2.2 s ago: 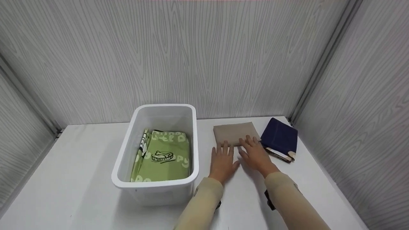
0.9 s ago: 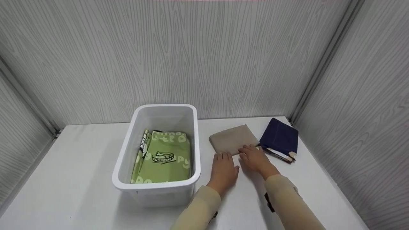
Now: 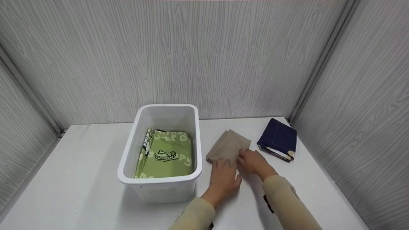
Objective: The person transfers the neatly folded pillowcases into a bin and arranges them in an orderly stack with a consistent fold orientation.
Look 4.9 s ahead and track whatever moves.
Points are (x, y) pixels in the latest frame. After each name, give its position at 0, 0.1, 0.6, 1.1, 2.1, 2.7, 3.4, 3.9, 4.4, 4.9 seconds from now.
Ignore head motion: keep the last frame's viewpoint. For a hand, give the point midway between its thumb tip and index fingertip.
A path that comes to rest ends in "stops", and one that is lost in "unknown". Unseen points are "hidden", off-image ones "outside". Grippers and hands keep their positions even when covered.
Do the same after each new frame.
beige folded pillowcase: (229, 148) (229, 147) (228, 151) (228, 158) (227, 160) (226, 160) (229, 163) (231, 167) (233, 172) (234, 173)
left hand: (233, 166) (230, 163) (232, 169) (241, 183) (225, 179) (226, 170) (211, 158) (213, 159) (215, 161) (217, 160)
right hand: (236, 155) (236, 155) (236, 155) (235, 155) (213, 153) (222, 147) (250, 152) (251, 154) stops

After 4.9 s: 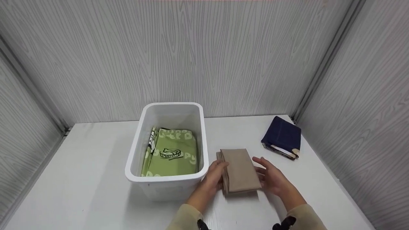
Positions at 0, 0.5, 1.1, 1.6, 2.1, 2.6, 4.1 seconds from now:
beige folded pillowcase: (240, 171) (241, 170) (245, 170) (246, 167) (245, 172) (245, 172) (248, 166)
left hand: (223, 158) (224, 156) (229, 156) (225, 151) (231, 156) (231, 159) (233, 153)
right hand: (254, 154) (253, 153) (249, 159) (252, 156) (251, 163) (252, 163) (256, 158)

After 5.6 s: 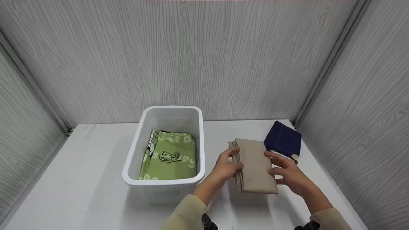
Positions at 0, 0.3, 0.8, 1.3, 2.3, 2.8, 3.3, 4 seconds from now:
beige folded pillowcase: (254, 165) (255, 164) (254, 160) (251, 155) (238, 151) (229, 149) (223, 149) (215, 146)
left hand: (239, 152) (240, 151) (239, 146) (236, 142) (222, 138) (213, 137) (206, 137) (199, 134)
right hand: (263, 158) (264, 157) (263, 153) (260, 149) (247, 143) (239, 142) (233, 140) (225, 137)

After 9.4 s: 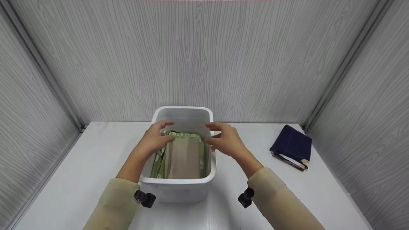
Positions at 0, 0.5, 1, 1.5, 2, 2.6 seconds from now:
left hand: (171, 126) (197, 128) (240, 144) (266, 159) (269, 159) (266, 164)
right hand: (203, 129) (216, 131) (241, 139) (262, 148) (272, 157) (283, 163)

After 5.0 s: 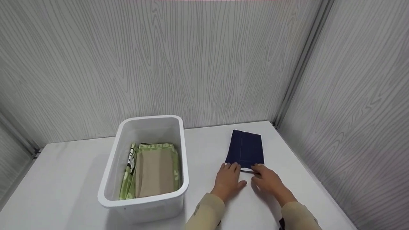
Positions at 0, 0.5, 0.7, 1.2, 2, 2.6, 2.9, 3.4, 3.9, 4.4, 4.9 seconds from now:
navy blue folded pillowcase: (245, 150) (242, 152) (241, 153) (236, 155) (229, 160) (225, 164) stops
left hand: (239, 170) (236, 173) (236, 173) (233, 179) (230, 188) (229, 194) (229, 194) (225, 194) (212, 169) (198, 164) (197, 165)

